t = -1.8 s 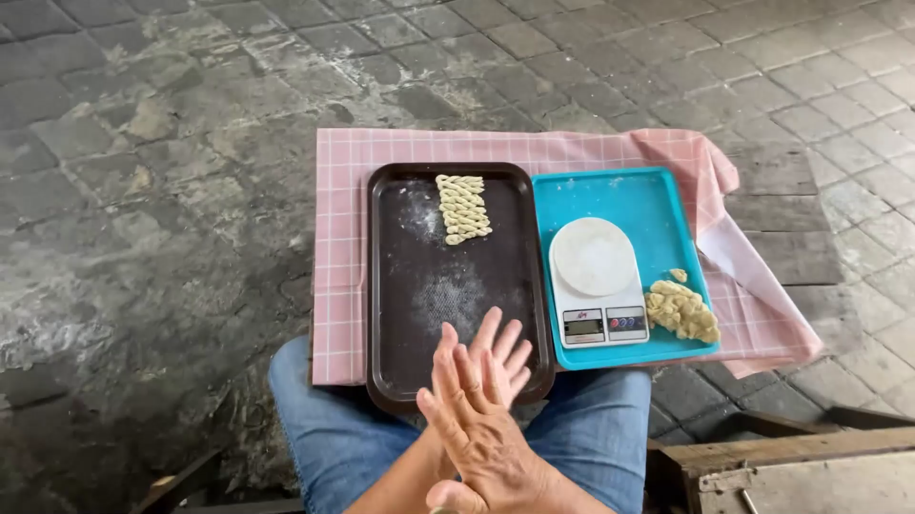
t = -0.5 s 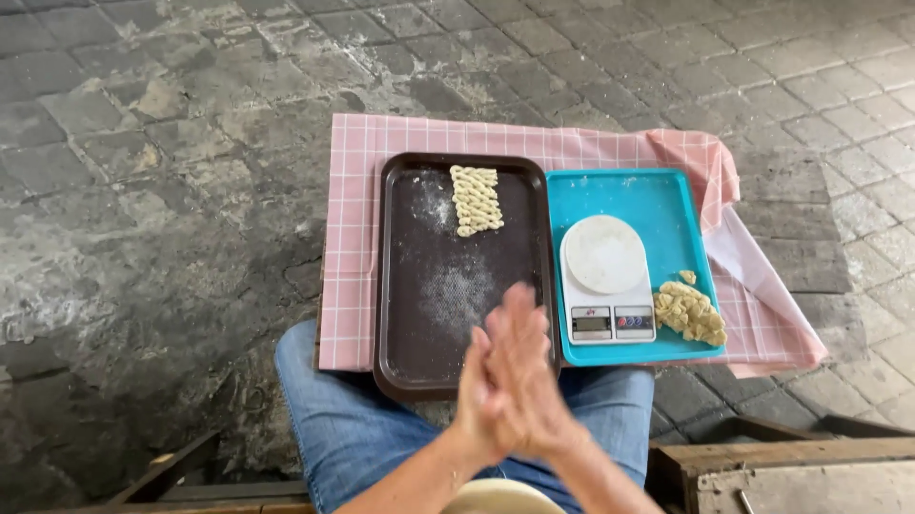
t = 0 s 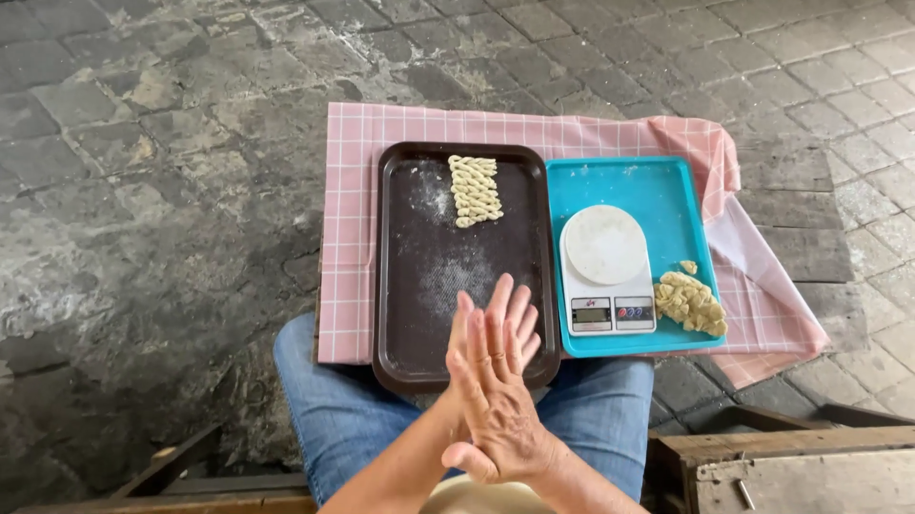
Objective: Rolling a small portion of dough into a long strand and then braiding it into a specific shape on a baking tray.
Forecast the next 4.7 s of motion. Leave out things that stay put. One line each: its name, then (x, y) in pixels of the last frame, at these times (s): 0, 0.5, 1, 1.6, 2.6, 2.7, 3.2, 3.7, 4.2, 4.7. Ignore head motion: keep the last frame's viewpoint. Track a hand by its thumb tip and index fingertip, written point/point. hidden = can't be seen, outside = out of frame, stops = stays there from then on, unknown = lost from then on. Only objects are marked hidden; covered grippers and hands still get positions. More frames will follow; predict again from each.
small pale dough strand: hidden hidden hidden hidden hidden hidden hidden (534, 367) (492, 337) (511, 344)
left hand: (461, 303)/(512, 275) (487, 338)/(531, 309) (484, 326)/(532, 295) (487, 310)/(517, 256) (460, 265)/(486, 204) (486, 317)/(508, 246) (468, 285)/(488, 216) (487, 333)/(518, 264) (439, 286)/(518, 258) (437, 258)/(503, 213)
right hand: (450, 459)/(454, 353) (511, 404)/(537, 308) (510, 370)/(541, 282) (631, 319)/(605, 236) (583, 382)/(557, 273) (633, 337)/(598, 230) (588, 394)/(560, 273) (530, 330)/(568, 251) (597, 305)/(576, 221) (567, 345)/(537, 259)

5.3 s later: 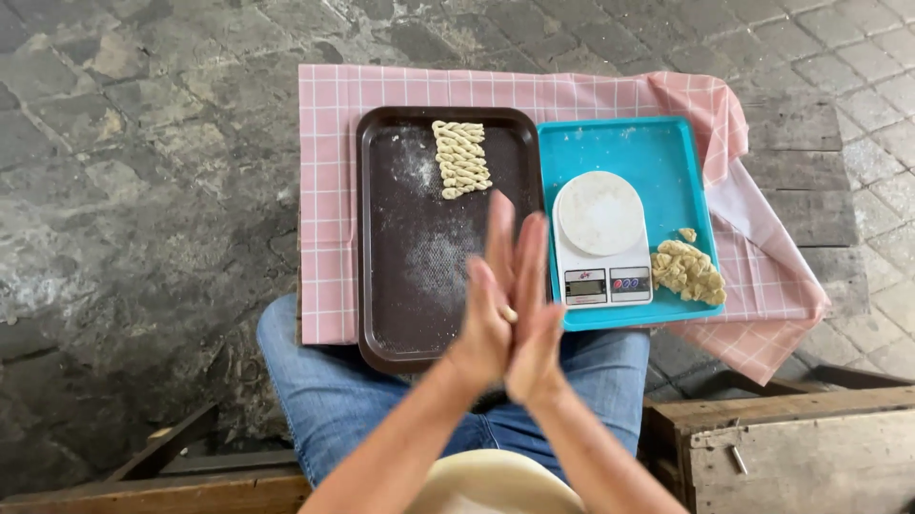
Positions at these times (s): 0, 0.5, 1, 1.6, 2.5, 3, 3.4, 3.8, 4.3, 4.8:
small pale dough strand: (509, 314) (501, 305) (499, 303) (507, 313) (498, 292) hidden hidden hidden (522, 298) (503, 315)
left hand: (451, 243)/(489, 188) (494, 285)/(516, 217) (461, 242)/(482, 196) (481, 265)/(494, 213) (463, 225)/(473, 180) (493, 241)/(493, 189) (530, 276)/(520, 214) (523, 241)/(509, 180) (469, 214)/(476, 160) (451, 246)/(480, 187)
right hand: (561, 299)/(541, 224) (549, 313)/(525, 237) (549, 303)/(523, 229) (556, 298)/(526, 226) (554, 291)/(518, 213) (558, 302)/(527, 215) (601, 255)/(569, 178) (590, 274)/(536, 217) (597, 251)/(510, 213) (581, 260)/(504, 209)

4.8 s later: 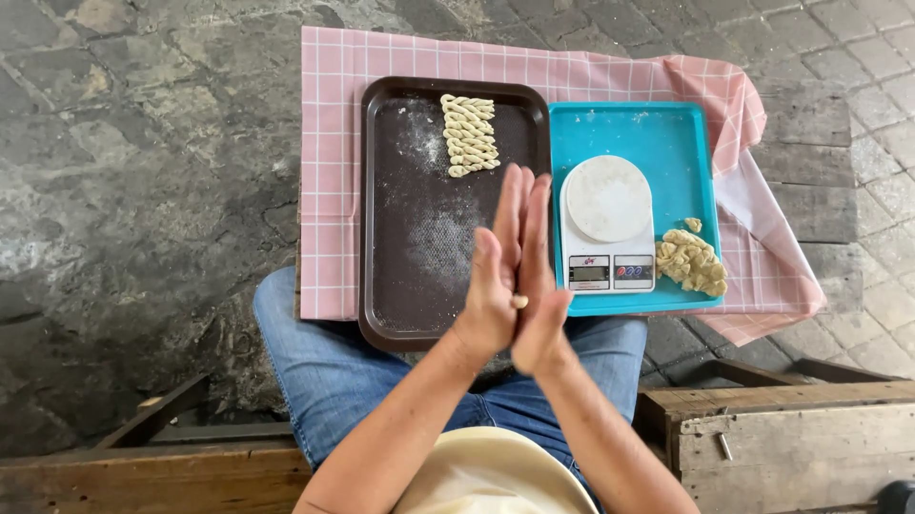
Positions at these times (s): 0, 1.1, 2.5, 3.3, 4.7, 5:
small pale dough strand: (519, 301) (522, 285) (552, 293) (527, 283) hidden hidden
left hand: (473, 227)/(504, 169) (487, 231)/(499, 171) (500, 246)/(515, 181) (477, 217)/(498, 152) (465, 212)/(517, 173) (445, 208)/(516, 181)
right hand: (602, 250)/(525, 193) (583, 258)/(551, 193) (615, 248)/(579, 177) (597, 249)/(548, 177) (483, 369)/(498, 214) (465, 365)/(473, 231)

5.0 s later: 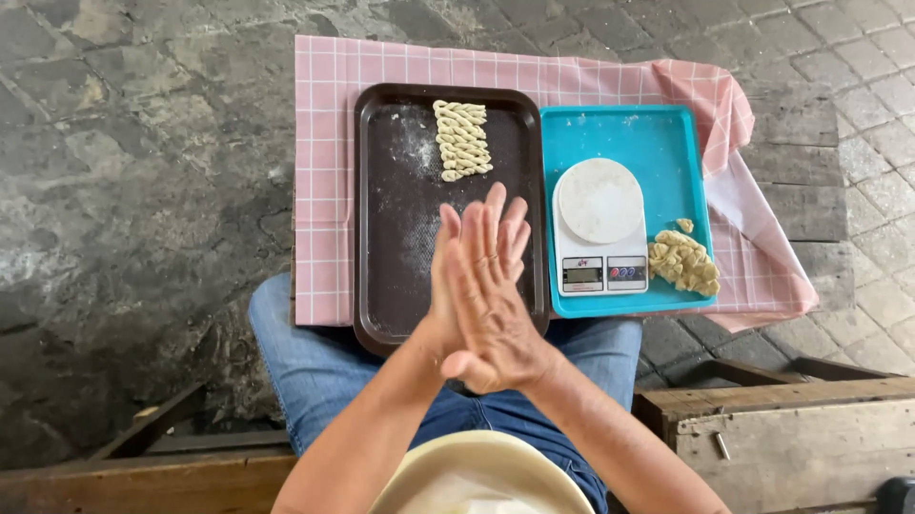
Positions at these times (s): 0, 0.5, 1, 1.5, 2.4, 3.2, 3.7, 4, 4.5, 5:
left hand: (430, 215)/(500, 187) (402, 235)/(474, 210) (413, 231)/(499, 206) (419, 239)/(497, 215) (423, 234)/(487, 211) (396, 229)/(480, 198) (426, 227)/(493, 189) (415, 224)/(483, 180) (422, 230)/(503, 202) (433, 234)/(495, 204)
right hand: (452, 370)/(456, 237) (568, 201)/(510, 143) (467, 349)/(441, 216) (432, 346)/(422, 236) (430, 317)/(435, 228) (470, 304)/(466, 276) (447, 338)/(438, 217) (422, 365)/(407, 244) (449, 304)/(452, 216) (456, 317)/(458, 215)

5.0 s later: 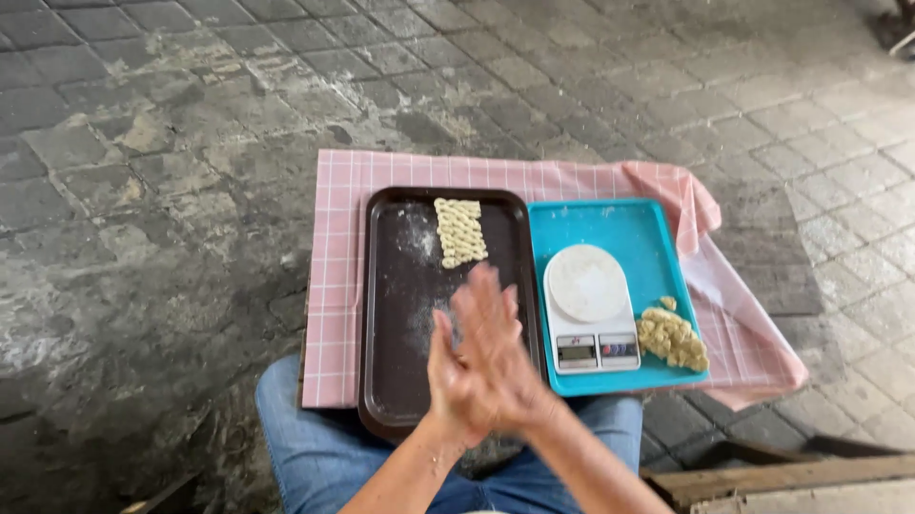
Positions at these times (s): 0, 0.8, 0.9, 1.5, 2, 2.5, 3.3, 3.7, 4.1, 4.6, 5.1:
small pale dough strand: hidden hidden hidden (456, 339) hidden hidden (452, 342) (488, 353) (490, 363) (447, 343) (448, 344)
left hand: (436, 315)/(490, 287) (442, 301)/(499, 289) (445, 301)/(497, 292) (397, 300)/(472, 268) (422, 308)/(486, 280) (419, 305)/(488, 280) (399, 314)/(464, 284) (475, 357)/(477, 340) (468, 365)/(471, 356) (403, 346)/(402, 337) (422, 344)/(423, 341)
right hand: (456, 389)/(458, 300) (457, 381)/(453, 292) (459, 377)/(462, 286) (477, 364)/(478, 340) (437, 427)/(421, 319) (436, 420)/(433, 312) (469, 371)/(475, 345) (505, 361)/(503, 353) (515, 362)/(509, 357) (526, 359)/(527, 346) (488, 375)/(485, 363)

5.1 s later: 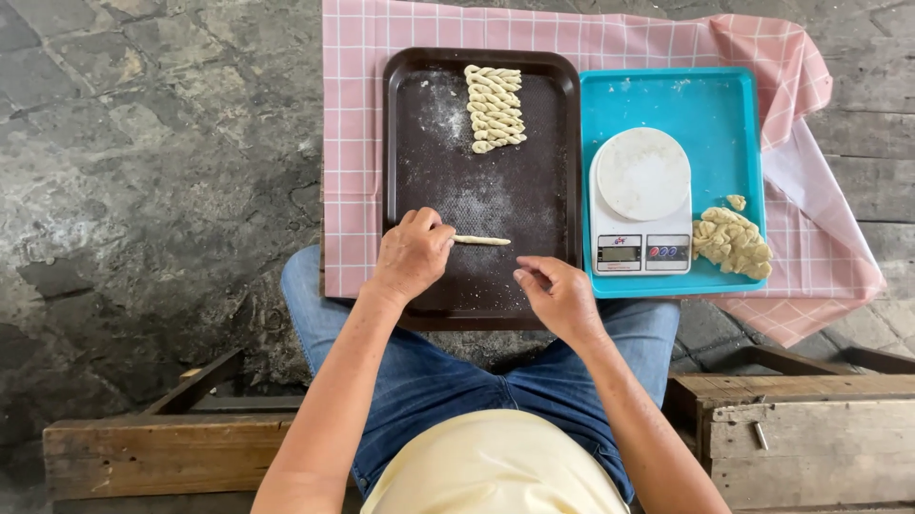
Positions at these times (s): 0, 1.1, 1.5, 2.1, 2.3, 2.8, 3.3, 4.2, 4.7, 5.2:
small pale dough strand: (476, 240) (467, 218) (467, 218) (467, 218) (467, 218) (467, 218) (467, 218) (521, 214) (521, 221) (521, 233)
left hand: (447, 238)/(448, 236) (447, 268)/(427, 256) (516, 260)/(509, 265) (453, 267)/(436, 268) (484, 259)/(453, 245) (690, 328)/(663, 323) (452, 269)/(446, 278) (452, 233)/(450, 227) unknown
right hand: (518, 274)/(516, 262) (511, 289)/(509, 276) (528, 286)/(523, 278) (517, 283)/(515, 275) (512, 285)/(507, 273) (524, 291)/(522, 295) (519, 287)/(514, 279) (548, 280)/(543, 267) (521, 291)/(515, 276) (532, 272)/(527, 264)

